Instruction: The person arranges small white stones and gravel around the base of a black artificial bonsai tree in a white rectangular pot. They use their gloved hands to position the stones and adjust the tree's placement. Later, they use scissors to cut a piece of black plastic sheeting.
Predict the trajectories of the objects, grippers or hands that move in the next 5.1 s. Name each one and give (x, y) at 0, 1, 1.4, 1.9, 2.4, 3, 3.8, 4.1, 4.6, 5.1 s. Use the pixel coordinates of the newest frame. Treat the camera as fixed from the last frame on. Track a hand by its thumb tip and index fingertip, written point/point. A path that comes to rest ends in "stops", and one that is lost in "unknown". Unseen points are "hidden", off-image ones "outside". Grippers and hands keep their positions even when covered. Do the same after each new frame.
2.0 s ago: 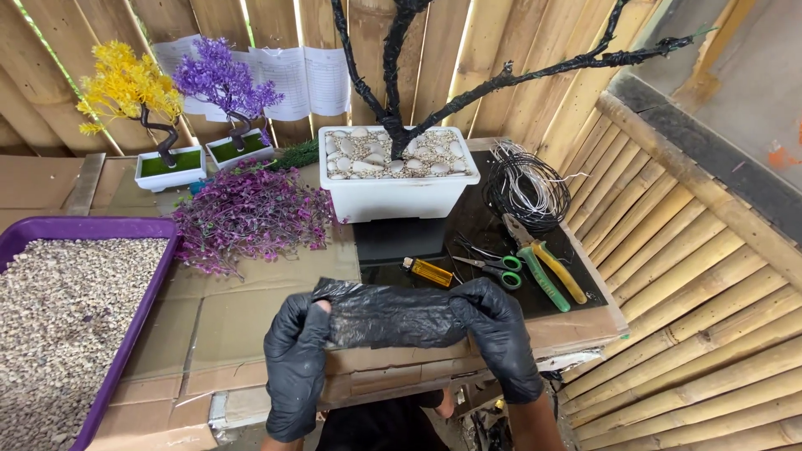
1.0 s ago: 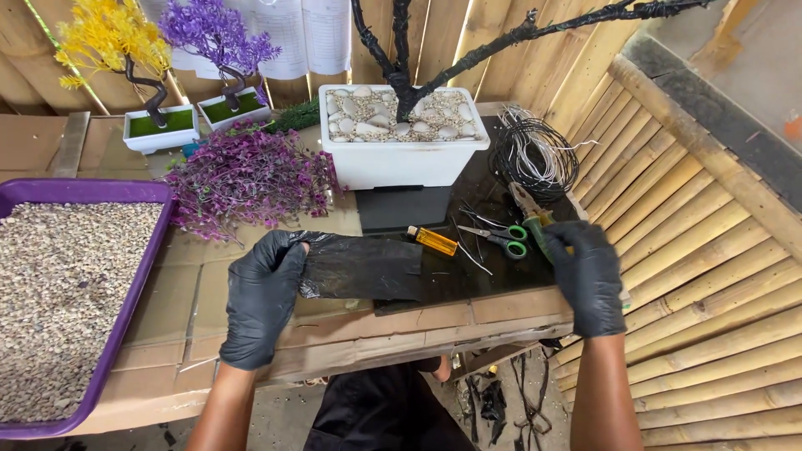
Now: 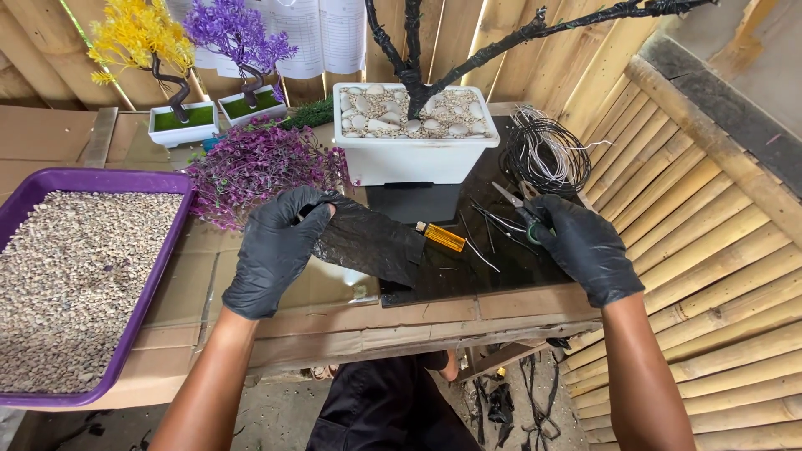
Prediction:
black plastic sheet: (363, 241) (396, 210) (396, 212) (400, 215) (396, 224) (390, 214) (378, 261) (375, 247) (383, 254) (409, 272)
green-handled scissors: (524, 210) (481, 293) (478, 306) (469, 304) (471, 310) (467, 297) (469, 287) (461, 286) (470, 291) (480, 336)
left hand: (335, 209)/(334, 203) (345, 142)/(339, 141) (352, 141)/(336, 153) (357, 142)/(352, 137) (349, 148)/(357, 134) (328, 142)/(339, 121) (433, 272)/(423, 228) (418, 268)/(411, 233) (415, 263)/(418, 245) (420, 300)/(433, 273)
right hand: (526, 233)/(530, 216) (479, 317)/(467, 269) (477, 323)/(464, 283) (472, 322)/(462, 279) (473, 335)/(455, 292) (462, 318)/(452, 275) (466, 297)/(469, 256) (461, 298)/(463, 260) (470, 328)/(462, 285) (503, 361)/(453, 350)

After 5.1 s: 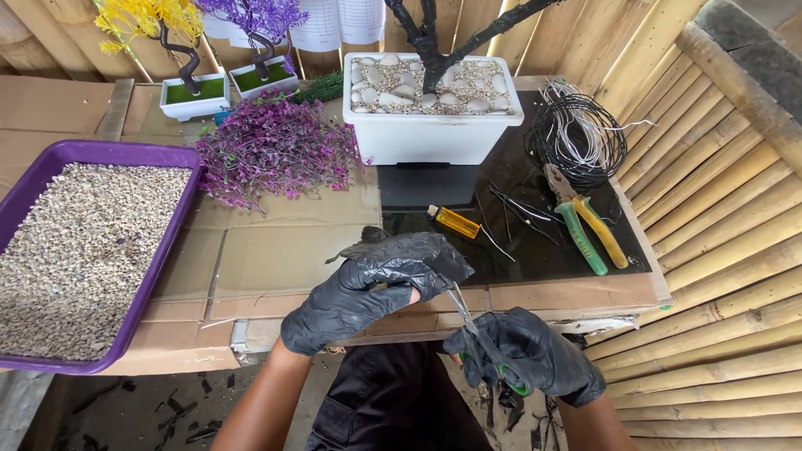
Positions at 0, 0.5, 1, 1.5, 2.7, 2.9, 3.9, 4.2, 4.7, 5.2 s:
black plastic sheet: (407, 259) (415, 274) (413, 270) (426, 284) (449, 304) (444, 300) (444, 287) (432, 285) (430, 280) (429, 288)
green-handled scissors: (476, 336) (474, 353) (487, 348) (474, 343) (479, 368) (476, 366) (467, 354) (464, 354) stops
left hand: (418, 290)/(434, 262) (420, 303)/(439, 270) (423, 317)/(440, 306) (442, 325)/(463, 303) (455, 351)/(503, 335) (461, 353)/(489, 332) (456, 326)/(463, 281) (449, 328)/(454, 301) (447, 335)/(452, 320) (443, 344)/(445, 328)
right hand: (504, 360)/(453, 343) (496, 376)/(451, 359) (502, 368)/(460, 359) (498, 370)/(456, 352) (479, 446)/(444, 392) outside/(444, 409) (469, 389)/(459, 354) (468, 388)/(459, 362) (461, 379)/(455, 368) (461, 381)/(457, 368)

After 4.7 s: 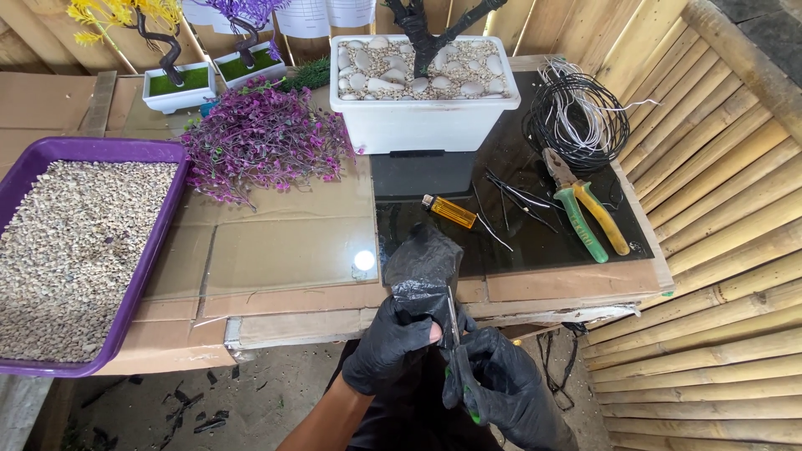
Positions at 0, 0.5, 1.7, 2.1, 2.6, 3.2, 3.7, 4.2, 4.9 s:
black plastic sheet: (424, 272) (423, 279) (445, 259) (420, 259) (443, 261) (437, 263) (442, 273) (440, 276) (356, 198)
green-handled scissors: (457, 350) (454, 350) (459, 347) (457, 346) (455, 342) (457, 335) (458, 326) (454, 302) (449, 187)
left hand: (442, 328)/(446, 312) (438, 336)/(440, 320) (442, 356)/(446, 354) (440, 358)/(439, 359) (438, 362)/(445, 355) (435, 365)/(418, 366) (446, 371)/(432, 370) (447, 375)/(455, 370) (369, 256)/(369, 260)
right hand: (455, 373)/(450, 362) (455, 375)/(452, 362) (457, 379)/(452, 353) (454, 381)/(450, 347) (451, 377)/(447, 346) (452, 364)/(449, 337) (455, 359)/(452, 329) (449, 330)/(448, 302) (452, 205)/(462, 194)

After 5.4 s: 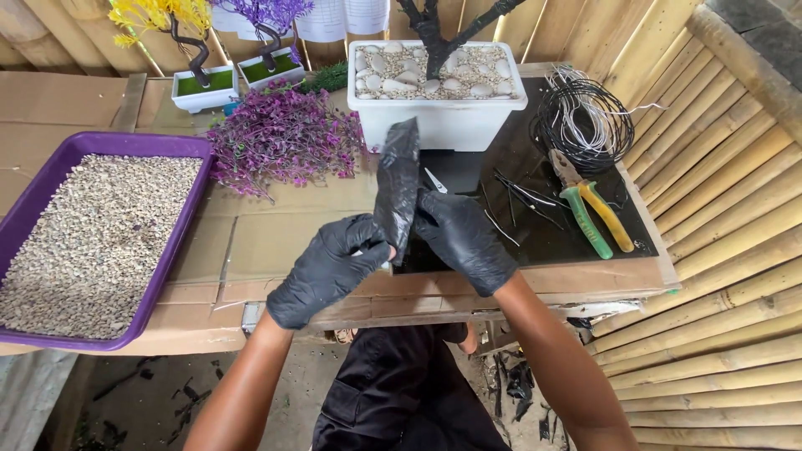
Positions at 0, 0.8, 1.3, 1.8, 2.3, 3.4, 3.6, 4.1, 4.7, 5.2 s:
black plastic sheet: (397, 188) (384, 196) (403, 197) (402, 215) (401, 245) (435, 263) (439, 270) (459, 280) (470, 259) (459, 232)
left hand: (396, 245)/(393, 245) (391, 250)/(391, 253) (417, 250)/(410, 244) (422, 247)/(417, 245) (381, 203)/(376, 201) (382, 219)/(379, 227) (387, 224)/(389, 228) (457, 259)/(448, 255) (474, 224)/(478, 223) (467, 198)/(474, 194)
right hand: (418, 220)/(416, 204) (404, 226)/(414, 220) (418, 239)/(420, 232) (420, 261)/(421, 255) (431, 292)/(434, 296) (479, 294)/(481, 301) (486, 299)/(486, 304) (483, 308)/(477, 228) (473, 247)/(469, 240) (466, 231)/(462, 226)

